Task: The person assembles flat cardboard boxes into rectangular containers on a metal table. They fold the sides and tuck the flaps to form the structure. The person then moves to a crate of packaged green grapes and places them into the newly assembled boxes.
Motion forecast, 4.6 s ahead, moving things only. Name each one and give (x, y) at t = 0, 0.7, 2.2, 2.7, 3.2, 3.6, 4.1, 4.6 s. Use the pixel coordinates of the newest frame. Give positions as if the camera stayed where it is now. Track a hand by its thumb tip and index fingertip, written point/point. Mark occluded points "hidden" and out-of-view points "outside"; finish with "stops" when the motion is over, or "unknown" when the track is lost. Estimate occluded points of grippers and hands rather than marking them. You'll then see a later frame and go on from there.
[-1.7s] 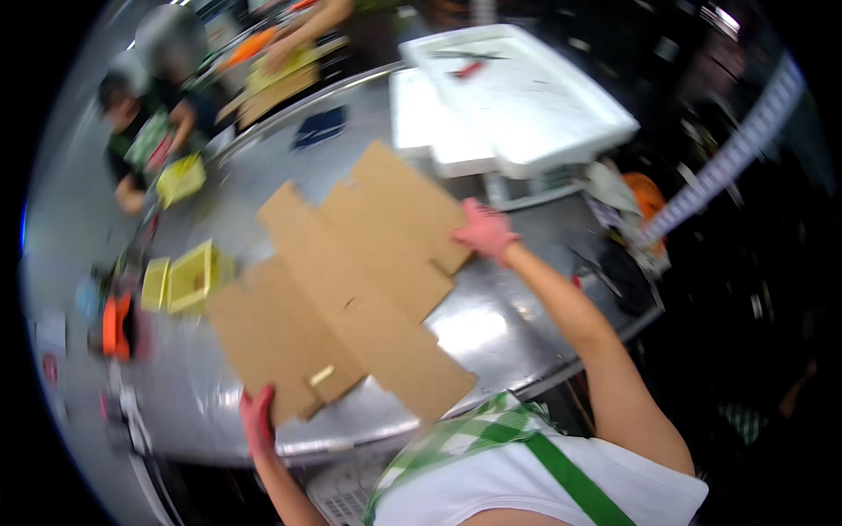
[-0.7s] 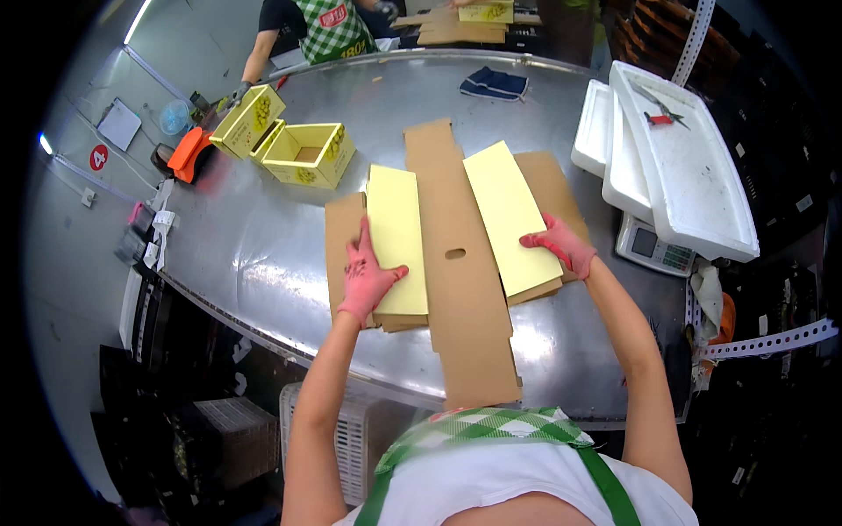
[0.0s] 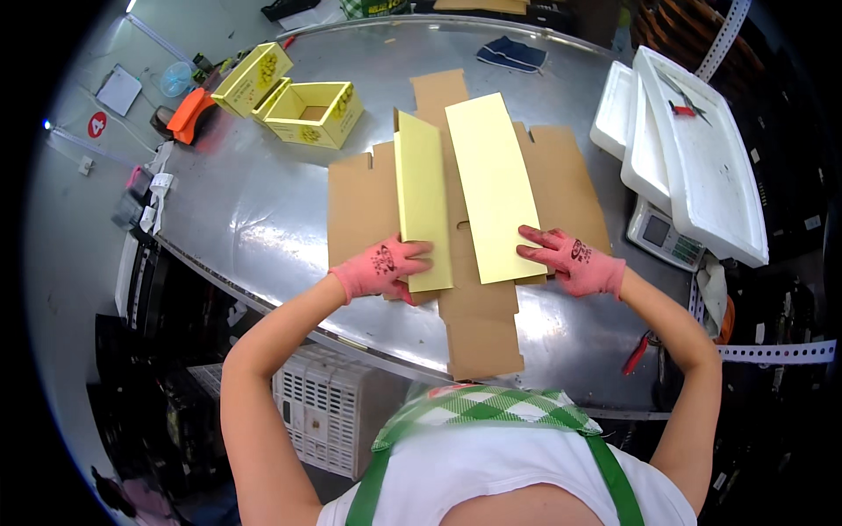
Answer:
yellow cardboard box with grape print: (463, 213) (472, 216) (487, 208) (477, 215) (476, 233) (470, 240) stops
left hand: (407, 299)/(426, 265) (435, 252)/(438, 216) (467, 271)/(459, 238) (449, 298)/(445, 288) (468, 328)/(483, 302) (496, 328)/(526, 299) (481, 334)/(516, 306) (486, 334)/(513, 298)
right hand: (549, 273)/(522, 253) (525, 248)/(525, 215) (499, 300)/(501, 253) (499, 296)/(506, 287) (504, 324)/(521, 269) (509, 328)/(524, 275) (506, 325)/(517, 277) (509, 321)/(520, 273)

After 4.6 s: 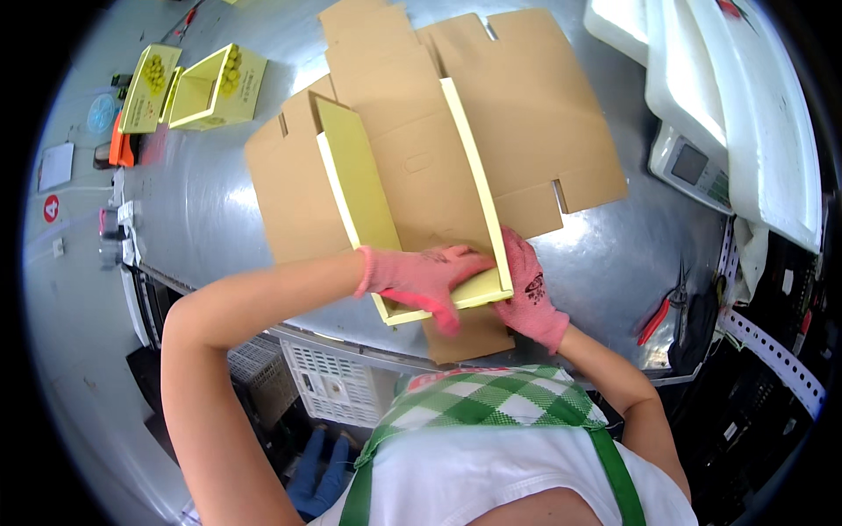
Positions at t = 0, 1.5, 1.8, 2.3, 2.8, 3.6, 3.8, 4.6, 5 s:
yellow cardboard box with grape print: (421, 204) (416, 220) (427, 192) (468, 191) (464, 182) (458, 246) (451, 313) (441, 330) (445, 322)
left hand: (455, 336)/(494, 267) (349, 294)/(324, 236) (368, 279)/(374, 239) (401, 256)/(411, 218) (411, 241)/(421, 208) (402, 170)/(415, 128) (431, 259)/(435, 217) (381, 260)/(371, 236) (432, 297)/(421, 220)
right hand: (494, 288)/(501, 232) (517, 284)/(510, 235) (449, 315)/(448, 275) (452, 303)/(425, 252) (453, 294)/(430, 250) (498, 162)/(478, 129) (484, 234)/(457, 223) (441, 238)/(462, 244) (449, 273)/(425, 200)

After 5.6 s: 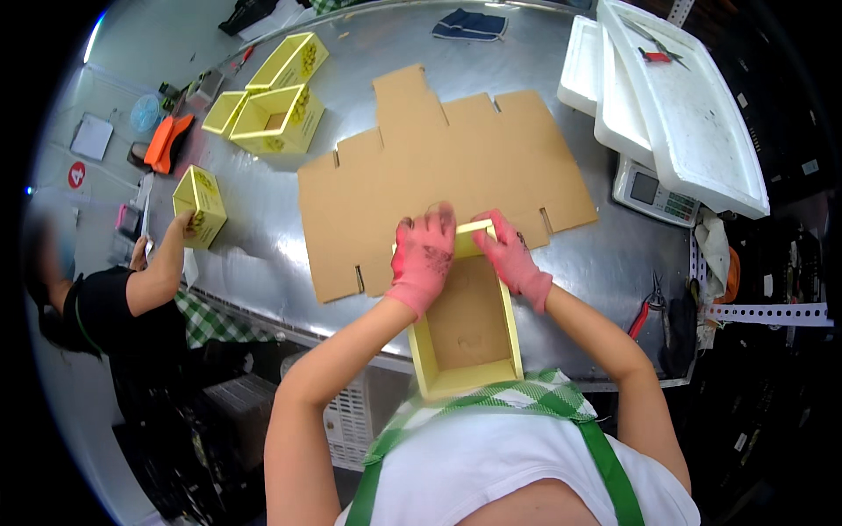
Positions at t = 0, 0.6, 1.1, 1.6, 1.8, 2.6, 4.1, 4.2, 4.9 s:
yellow cardboard box with grape print: (463, 316) (439, 332) (415, 314) (405, 363) (377, 421) (344, 354) (398, 291) (387, 271) (272, 77)
left hand: (444, 251)/(437, 210) (477, 240)/(464, 202) (473, 228)/(468, 206) (479, 231)/(471, 198) (485, 235)/(477, 198) (395, 228)/(431, 225) (390, 236)/(409, 216) (386, 227)/(416, 209) (407, 248)/(385, 228)
right hand: (480, 242)/(478, 223) (479, 234)/(475, 211) (485, 225)/(478, 220) (483, 218)/(480, 215) (491, 214)/(500, 187) (436, 251)/(422, 211) (492, 212)/(463, 215) (499, 212)/(477, 218) (350, 96)/(360, 87)

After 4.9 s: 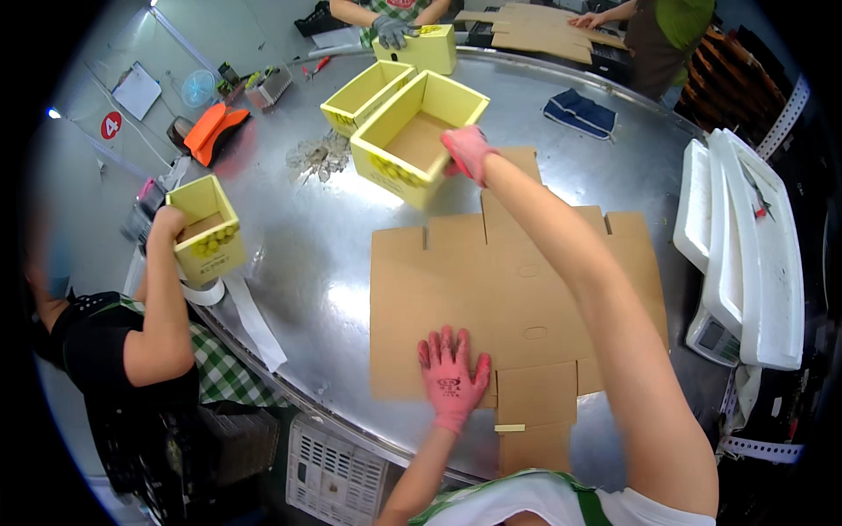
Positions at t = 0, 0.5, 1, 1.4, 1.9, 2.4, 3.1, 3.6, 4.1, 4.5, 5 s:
yellow cardboard box with grape print: (418, 139) (436, 183) (436, 183) (436, 183) (436, 183) (436, 183) hidden hidden hidden hidden hidden
yellow cardboard box with grape print: (526, 305) (526, 305) (528, 302) (533, 308) (521, 303) (530, 295) (522, 340) (525, 327) (529, 381) (522, 407) (539, 346)
left hand: (481, 359)/(462, 333) (421, 350)/(383, 331) (372, 321)/(358, 318) (383, 337)/(365, 329) (493, 347)/(480, 338) (493, 340)/(434, 297) (456, 444)/(502, 404) (469, 335)/(459, 322) (509, 457)/(523, 441) (479, 488)/(514, 474) (503, 409)/(510, 393)
right hand: (451, 162)/(464, 156) (620, 267)/(645, 248) (640, 300)/(639, 303) (650, 309)/(661, 310) (573, 338)/(581, 329) (614, 299)/(617, 288) (611, 378)/(585, 370) (614, 341)/(606, 330) (569, 444)/(560, 431) (567, 474)/(540, 478) (555, 414)/(556, 405)

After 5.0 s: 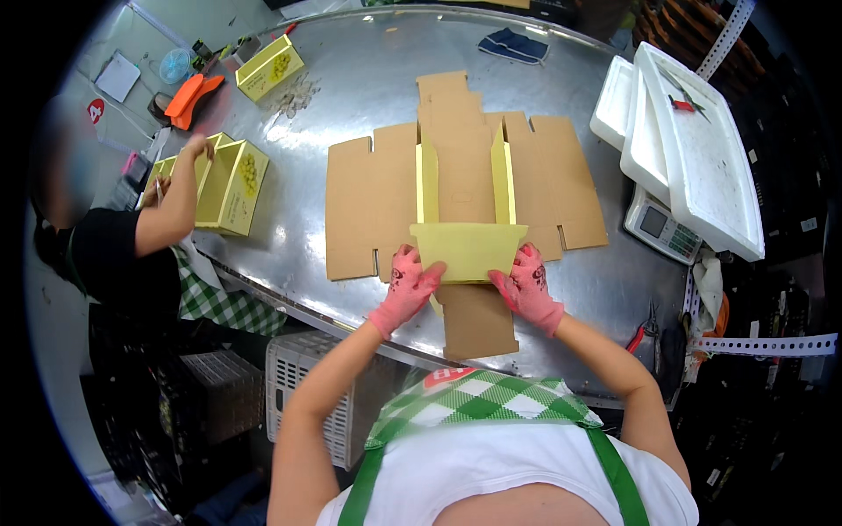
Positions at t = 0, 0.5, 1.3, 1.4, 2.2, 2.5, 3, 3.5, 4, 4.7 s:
yellow cardboard box with grape print: (464, 210) (465, 187) (471, 196) (467, 216) (469, 242) (468, 241) (463, 222) (464, 237) (467, 238) (460, 242)
left hand: (441, 275)/(446, 259) (453, 227)/(437, 200) (449, 264)/(449, 240) (435, 257)/(431, 228) (430, 254)/(444, 241) (447, 269)/(432, 244) (478, 272)/(458, 218) (498, 329)/(508, 301) (489, 336)/(510, 312) (423, 197)/(411, 167)
right hand: (490, 277)/(489, 267) (488, 255)/(481, 216) (476, 292)/(467, 284) (478, 303)/(464, 290) (500, 342)/(457, 317) (497, 340)/(456, 318) (543, 243)/(542, 224) (524, 250)/(505, 242) (504, 278)/(510, 251) (480, 176)/(478, 155)

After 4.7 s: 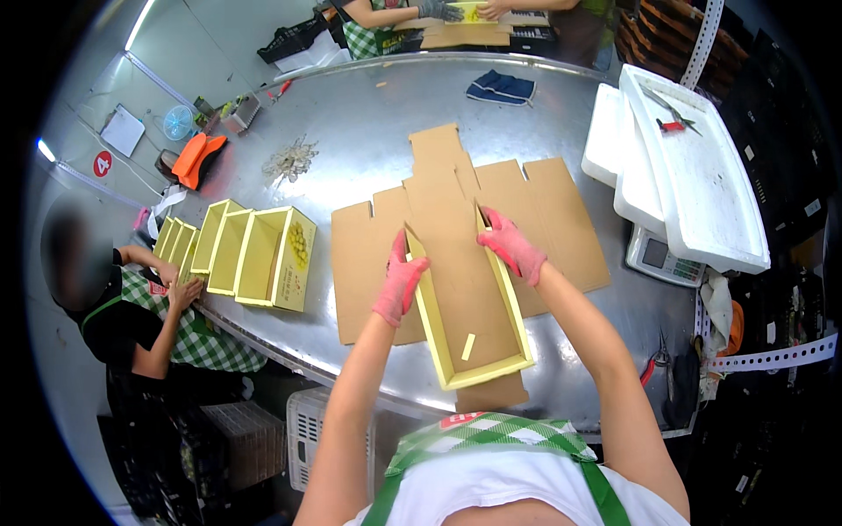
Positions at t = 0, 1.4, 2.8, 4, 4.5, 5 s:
yellow cardboard box with grape print: (464, 300) (488, 363) (491, 368) (498, 361) stops
left hand: (425, 260)/(411, 230) (449, 297)/(454, 292) (482, 311)/(486, 293) (517, 291)/(528, 265) (520, 290)/(531, 270) (526, 304)/(533, 265)
right hand: (478, 234)/(475, 211) (531, 257)/(525, 286) (519, 329)/(541, 290) (556, 292)/(540, 270) (547, 294)/(539, 272) (528, 298)/(544, 267)

